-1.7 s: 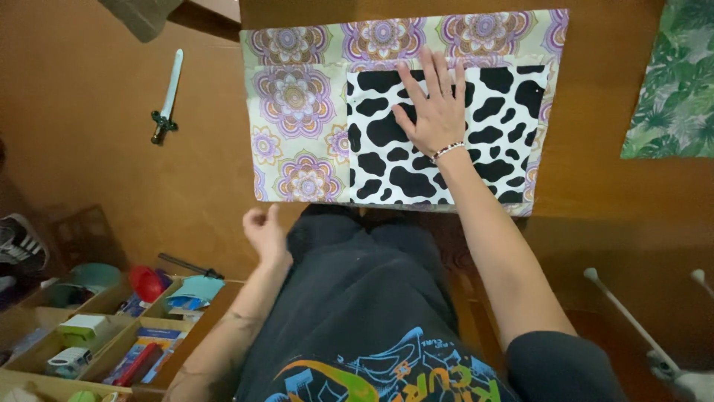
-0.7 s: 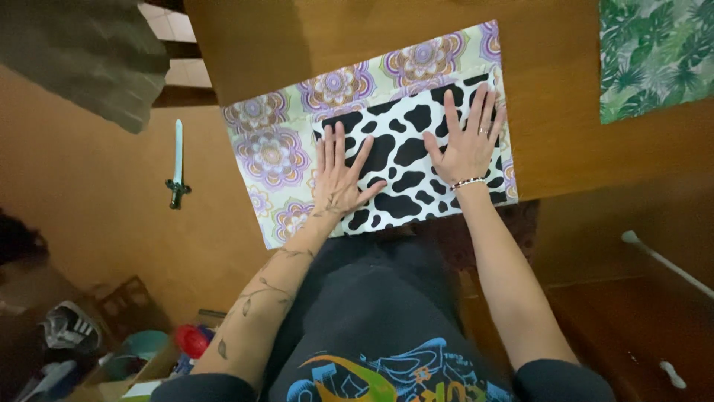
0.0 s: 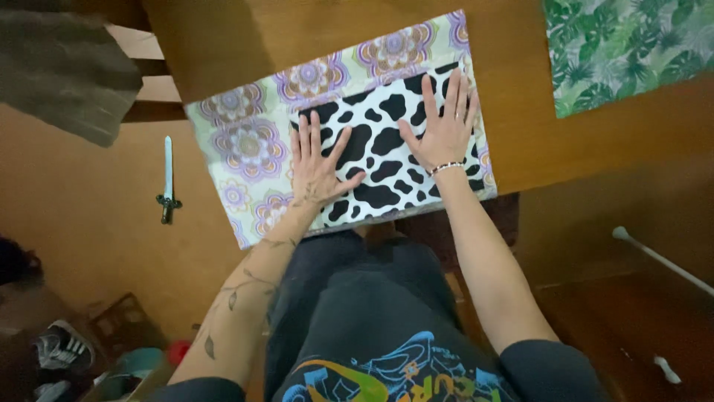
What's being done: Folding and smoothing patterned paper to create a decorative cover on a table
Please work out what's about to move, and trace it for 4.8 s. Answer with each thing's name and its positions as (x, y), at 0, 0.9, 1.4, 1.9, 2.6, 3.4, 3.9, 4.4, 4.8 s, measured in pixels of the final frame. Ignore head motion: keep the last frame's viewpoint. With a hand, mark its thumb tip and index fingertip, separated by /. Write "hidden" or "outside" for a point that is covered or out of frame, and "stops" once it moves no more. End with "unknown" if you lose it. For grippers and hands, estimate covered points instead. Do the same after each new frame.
left hand: (365, 172)/(349, 126) (364, 169)/(349, 124) (344, 154)/(347, 125) (343, 154)/(344, 124) (356, 162)/(348, 125) (334, 178)/(347, 125) (346, 181)/(347, 125) (340, 29)/outside outside
right hand: (399, 117)/(427, 76) (402, 131)/(416, 102) (363, 176)/(366, 140) (397, 149)/(409, 111) (427, 197)/(418, 185) (424, 199)/(424, 183) (400, 153)/(425, 110) (404, 140)/(420, 113) (390, 97)/(397, 74)

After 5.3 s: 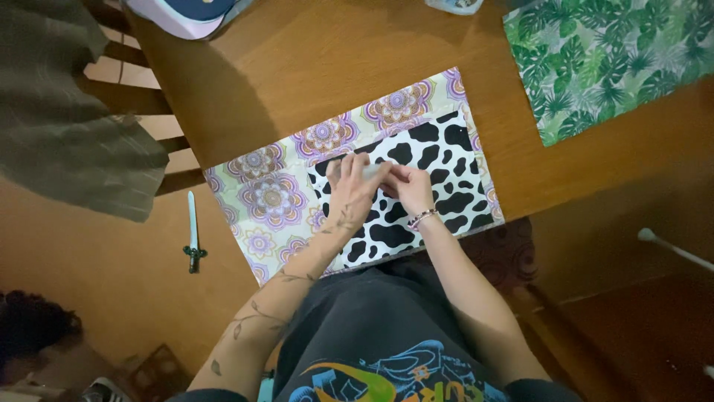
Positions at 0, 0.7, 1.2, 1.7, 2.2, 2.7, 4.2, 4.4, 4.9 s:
small translucent pin box: (369, 172) (369, 170) (362, 165) (353, 176) (352, 165) (277, 68) (284, 86) (284, 86) hidden
left hand: (370, 179)/(388, 167) (377, 179)/(378, 156) (368, 170)/(383, 156) (359, 185)/(376, 173) (365, 173)/(363, 152) (291, 70)/(272, 59) (384, 195)/(375, 164) (383, 194)/(375, 164) (372, 198)/(360, 169)
right hand: (379, 173)/(381, 164) (392, 162)/(390, 157) (402, 167)/(400, 155) (369, 180)/(370, 171) (363, 163)/(366, 152) (434, 193)/(435, 186) (445, 134)/(442, 138) (364, 158)/(360, 157) (363, 153)/(360, 149)

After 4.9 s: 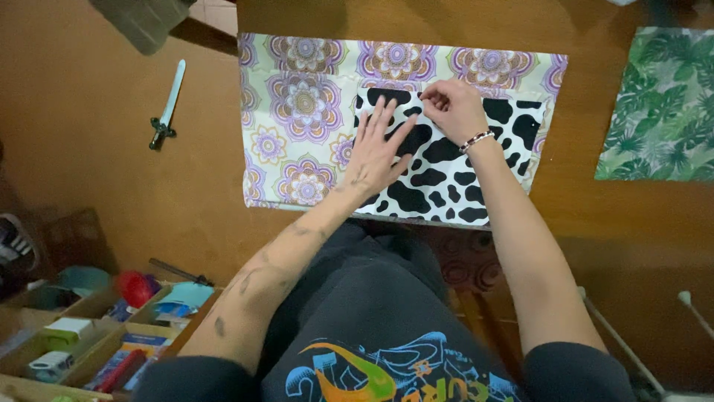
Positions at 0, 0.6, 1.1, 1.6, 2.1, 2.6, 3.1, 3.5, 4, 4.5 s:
cow-print fabric piece: (444, 156) (440, 153) (440, 153) (443, 146) (449, 146) (451, 146) (453, 145) (453, 142) (453, 143) (443, 148)
left hand: (410, 155)/(417, 118) (325, 194)/(319, 210) (341, 149)/(354, 158) (383, 107)/(364, 133) (396, 106)/(384, 125) (401, 103)/(385, 121) (400, 99)/(388, 115) (393, 108)/(394, 107) (395, 107)/(396, 107) (378, 124)/(376, 140)
right hand: (423, 104)/(423, 98) (422, 103)/(422, 97) (419, 103)/(421, 96) (419, 105)/(421, 101) (425, 105)/(422, 103) (421, 106)/(421, 101) (419, 102)/(420, 95) (422, 99)/(424, 93) (416, 100)/(440, 90) (437, 94)/(436, 93)

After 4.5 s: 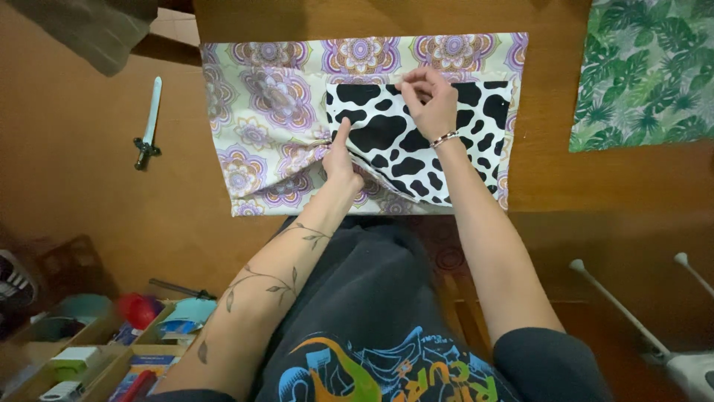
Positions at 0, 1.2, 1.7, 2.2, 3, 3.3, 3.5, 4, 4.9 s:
cow-print fabric piece: (418, 136) (426, 132) (425, 134) (424, 134) (421, 139) (422, 136) (422, 137) (421, 138) (426, 104)
left hand: (349, 119)/(351, 136) (370, 108)/(344, 141) (366, 111)/(343, 143) (365, 113)/(342, 143) (356, 124)/(345, 142) (357, 122)/(349, 137) (355, 122)/(348, 135) (355, 122)/(349, 133) (448, 102)/(423, 127)
right hand: (403, 84)/(403, 83) (519, 131)/(530, 126) (523, 131)/(529, 128) (517, 123)/(524, 117) (471, 93)/(471, 92) (458, 93)/(454, 89) (458, 93)/(457, 91) (462, 95)/(457, 93) (462, 98)/(460, 97)

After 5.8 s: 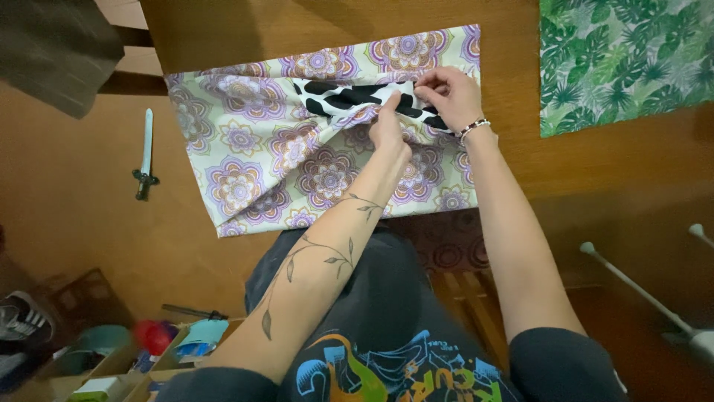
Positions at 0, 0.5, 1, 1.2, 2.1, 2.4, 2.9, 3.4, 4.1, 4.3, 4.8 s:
cow-print fabric piece: (385, 98) (384, 99) (384, 100) (383, 101) (379, 136) (381, 147) (374, 157) (379, 151) stops
left hand: (399, 94)/(393, 116) (398, 95)/(392, 110) (397, 97)/(389, 111) (397, 97)/(392, 113) (362, 191)/(365, 194) (267, 202)/(276, 213) (274, 226)/(259, 237) (377, 154)/(375, 117) (373, 219)/(379, 164) (371, 218)/(379, 173) (378, 191)/(391, 193)
right hand: (416, 89)/(418, 87) (420, 87)/(425, 83) (419, 86)/(425, 83) (420, 86)/(430, 83) (425, 139)/(439, 125) (468, 165)/(493, 163) (449, 166)/(456, 151) (373, 130)/(380, 97) stops

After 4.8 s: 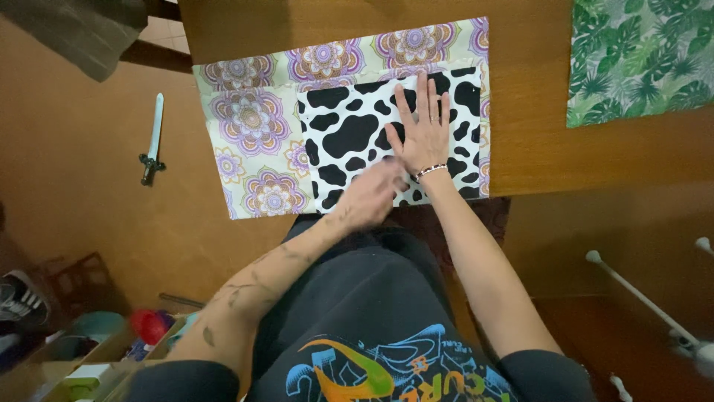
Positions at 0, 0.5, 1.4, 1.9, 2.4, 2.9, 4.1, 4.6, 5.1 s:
purple mandala-patterned fabric: (351, 124) (351, 124) (349, 124) (346, 129) (334, 132) (341, 142) (334, 131) stops
left hand: (390, 184)/(404, 186) (388, 138)/(372, 97) (371, 129)/(359, 95) (323, 110)/(307, 69) (321, 118)/(306, 77) (321, 115)/(304, 72) (317, 113)/(304, 71) (323, 112)/(307, 65) (326, 112)/(309, 64)
right hand: (386, 123)/(398, 86) (395, 124)/(419, 87) (408, 131)/(424, 94) (411, 136)/(429, 96) (410, 137)/(427, 100) (416, 141)/(429, 101) (553, 70)/(606, 46) (600, 69)/(633, 56) outside

